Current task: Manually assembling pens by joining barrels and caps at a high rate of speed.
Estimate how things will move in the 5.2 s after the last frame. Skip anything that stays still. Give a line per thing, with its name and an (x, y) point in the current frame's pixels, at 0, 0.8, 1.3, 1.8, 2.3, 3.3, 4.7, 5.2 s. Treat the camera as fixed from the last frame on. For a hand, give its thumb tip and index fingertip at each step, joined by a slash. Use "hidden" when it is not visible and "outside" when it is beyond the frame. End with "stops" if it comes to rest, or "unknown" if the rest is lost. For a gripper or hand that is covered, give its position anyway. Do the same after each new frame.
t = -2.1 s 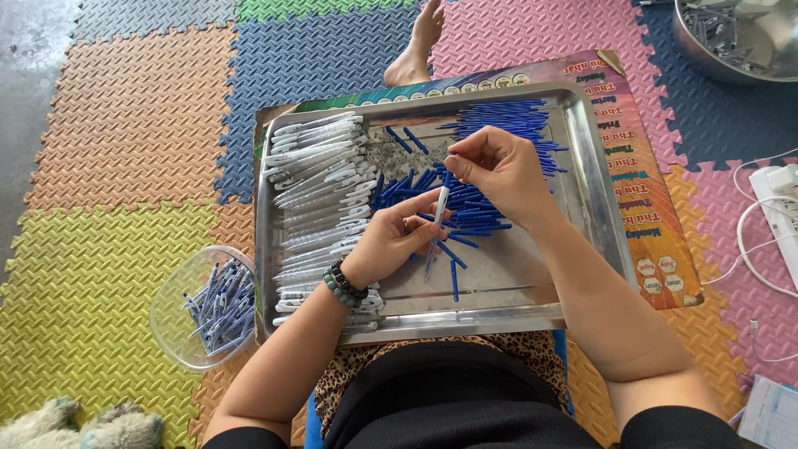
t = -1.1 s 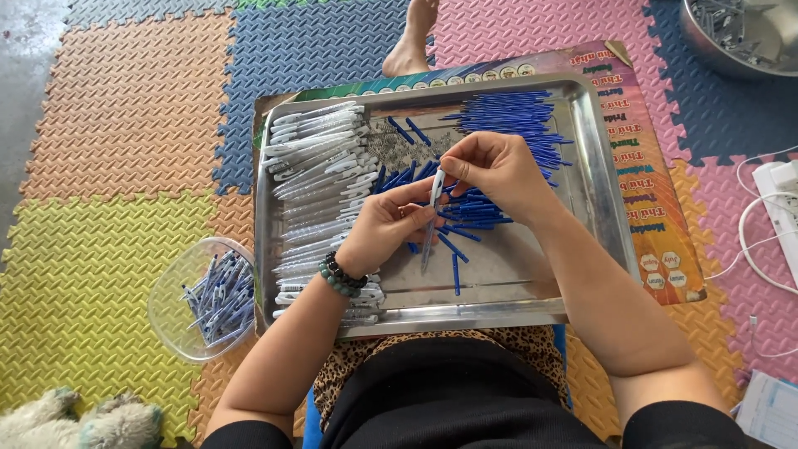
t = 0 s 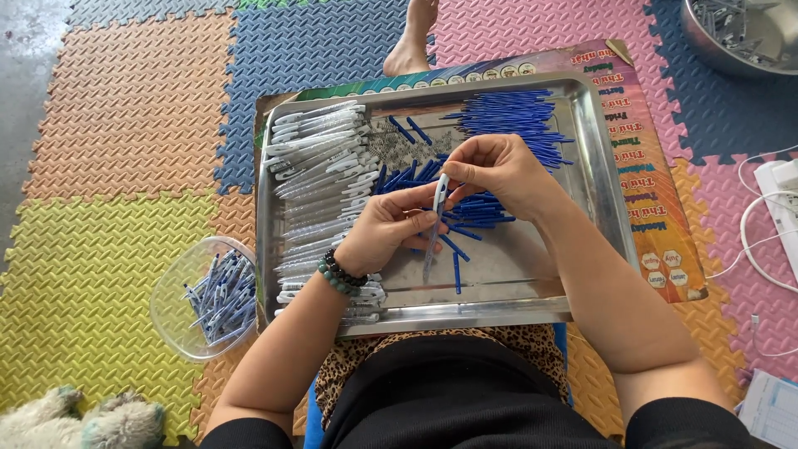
left hand: (432, 217)/(439, 184) (198, 283)/(201, 273) (311, 225)/(319, 205) (340, 235)/(342, 226) (339, 235)/(343, 223) (428, 211)/(426, 179) (423, 210)/(423, 173) (421, 205)/(420, 161)
right hand: (446, 167)/(447, 167) (451, 161)/(455, 154) (498, 103)/(512, 90) (561, 74)/(568, 50) (597, 59)/(616, 24) (438, 176)/(431, 168) (467, 152)/(457, 152) (450, 156)/(440, 118)

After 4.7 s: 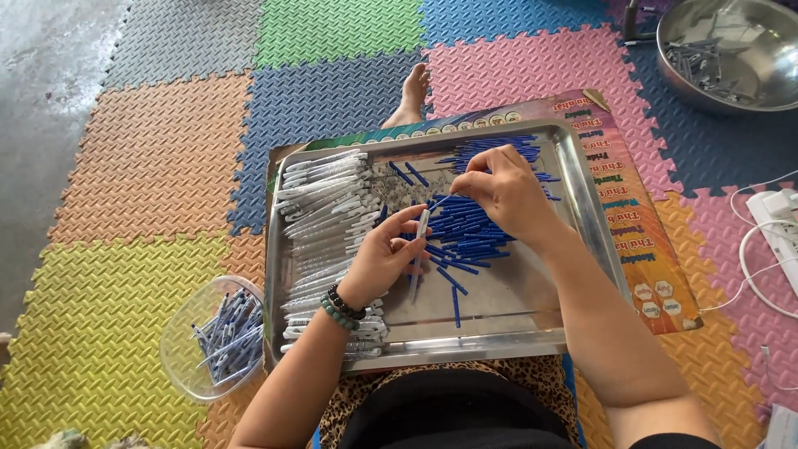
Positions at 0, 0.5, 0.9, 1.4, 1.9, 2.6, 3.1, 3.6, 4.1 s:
white and clear pen barrel: (418, 249) (418, 244) (405, 232) (411, 235) (418, 243) (416, 242) (418, 233) (425, 217) (387, 193)
short blue pen plunger: (456, 307) (456, 307) (466, 305) (438, 184) (437, 199) (436, 194) (434, 191) hidden hidden
left hand: (423, 241)/(423, 206) (421, 236)/(419, 195) (405, 222)/(391, 176) (417, 232)/(408, 189) (423, 244)/(425, 202) (422, 239)/(426, 209) (419, 232)/(424, 204) (418, 238)/(422, 220) (383, 217)/(384, 192)
right hand: (463, 186)/(454, 186) (446, 191)/(435, 156) (476, 315)/(472, 308) (443, 186)/(440, 180) (444, 194)/(436, 191) (441, 185)/(440, 176) (438, 186)/(437, 184) (445, 179)/(443, 180) (453, 171)/(453, 159)

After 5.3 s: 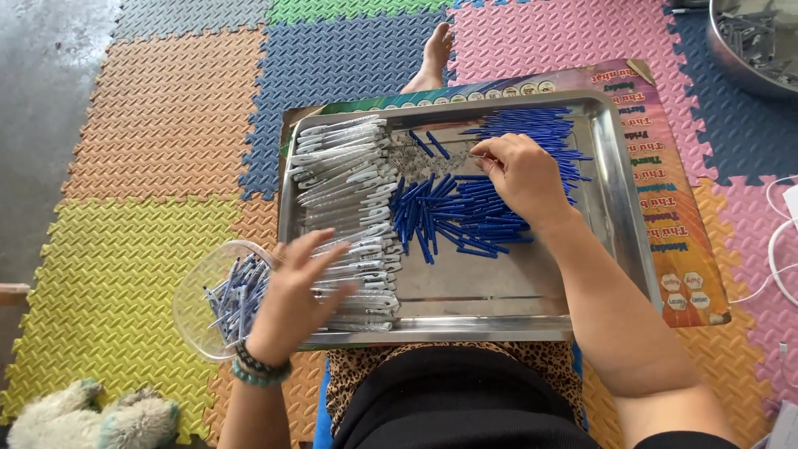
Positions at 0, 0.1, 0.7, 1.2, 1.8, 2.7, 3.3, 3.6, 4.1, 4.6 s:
white and clear pen barrel: hidden hidden hidden hidden (415, 153) (431, 156) (431, 159) (434, 160) (468, 167) (443, 201)
pile of white pen barrels: (344, 222) (348, 219) (354, 207) stops
left hand: (352, 281)/(350, 245) (379, 333)/(371, 264) (384, 276)/(375, 209) (370, 252)/(368, 246) (383, 152)/(376, 153) (398, 165)/(394, 168) (400, 167)/(397, 171) (401, 166)/(396, 169) (443, 190)/(437, 188) (441, 198)/(435, 163)
right hand: (478, 161)/(474, 153) (486, 160)/(481, 151) (488, 161)/(478, 148) (489, 157)/(480, 143) (494, 138)/(496, 130) (491, 137)/(496, 131) (496, 135)/(501, 126) (495, 136)/(502, 126) (510, 125)/(510, 125) (523, 151)/(517, 141)

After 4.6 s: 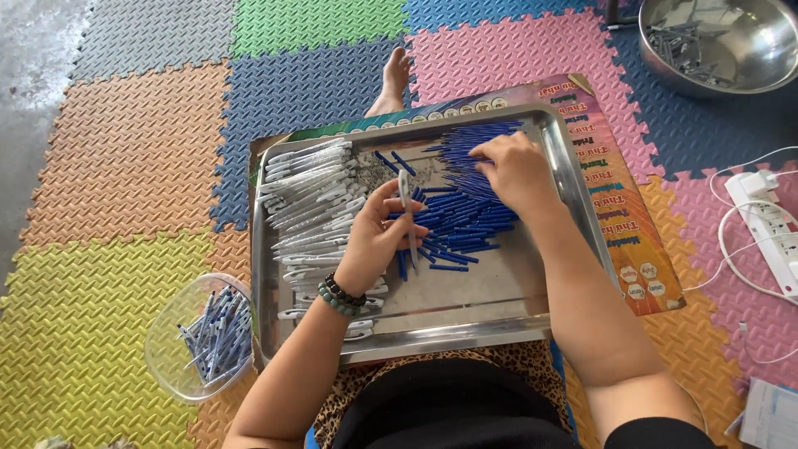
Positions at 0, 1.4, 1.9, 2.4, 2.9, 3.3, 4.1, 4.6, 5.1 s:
white and clear pen barrel: (409, 218) (404, 254) (421, 248) (423, 247) (416, 246) (416, 256) (402, 231) (407, 242) (415, 246)
thin blue ink refill: hidden (421, 208) (448, 176) (448, 169) (430, 188) (434, 209) hidden hidden hidden
left hand: (406, 215)/(398, 182) (405, 211)/(410, 202) (426, 229)/(425, 198) (433, 235)/(431, 202) (424, 226)/(421, 195) (429, 238)/(430, 208) (402, 208)/(399, 180) (412, 220)/(411, 195) (421, 231)/(422, 207)
right hand: (480, 166)/(474, 157) (427, 205)/(428, 203) (453, 157)/(454, 142) (458, 151)/(464, 126) (438, 181)/(437, 181) (435, 202)/(434, 198) (436, 188)/(441, 180) (434, 184)/(428, 186) (432, 180)/(435, 174)

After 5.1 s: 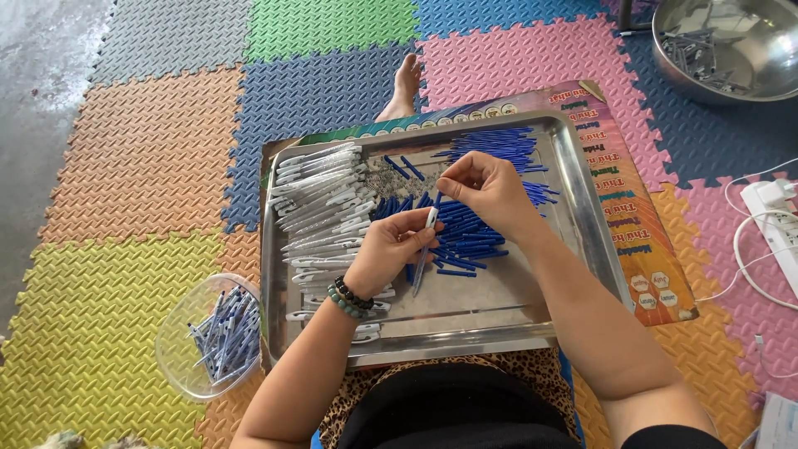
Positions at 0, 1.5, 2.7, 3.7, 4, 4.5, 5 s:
white and clear pen barrel: (424, 249) (429, 227) hidden hidden hidden hidden hidden
white and clear pen barrel: hidden hidden hidden (404, 200) (425, 234) (426, 244) (428, 242)
left hand: (430, 235)/(432, 211) (426, 236)/(432, 218) (333, 270)/(340, 260) (394, 186)/(381, 170) (426, 217)/(423, 189) (430, 228)/(430, 204) (430, 227)/(429, 206)
right hand: (442, 184)/(445, 179) (450, 179)/(455, 186) (443, 184)/(449, 181) (447, 171)/(446, 162) (439, 177)/(446, 166) (434, 195)/(436, 185) (437, 199)/(438, 196)

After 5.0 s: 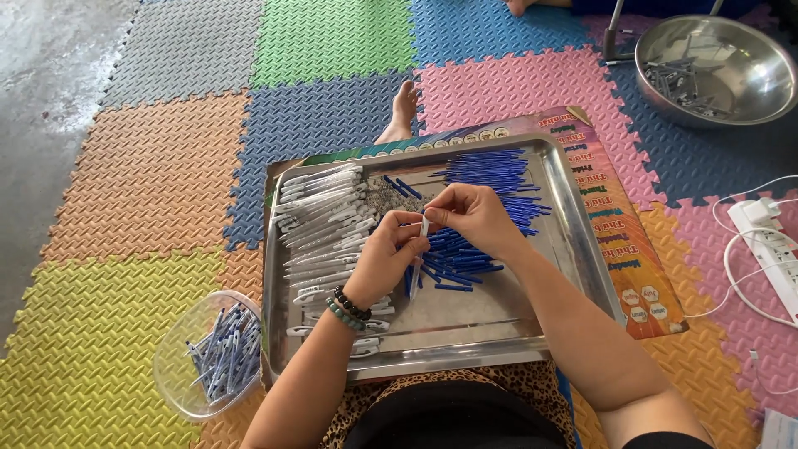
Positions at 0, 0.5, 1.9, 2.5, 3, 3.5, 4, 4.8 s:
white and clear pen barrel: (419, 254) (416, 254) (414, 253) (413, 253) (404, 246) (414, 256) (420, 258) (421, 261)
short blue pen plunger: hidden hidden hidden hidden hidden (432, 213) (437, 197) (432, 206)
left hand: (422, 239)/(420, 220) (419, 239)/(417, 207) (420, 234)/(422, 206) (417, 232)/(418, 199) (403, 221)/(402, 195) (421, 239)/(425, 211) stops
right hand: (428, 213)/(428, 210) (482, 198)/(480, 194) (462, 185)/(452, 184) (440, 200)/(427, 183) (451, 213)/(456, 211) (436, 208)/(432, 208) (435, 203)/(434, 181) (437, 195)/(431, 198)

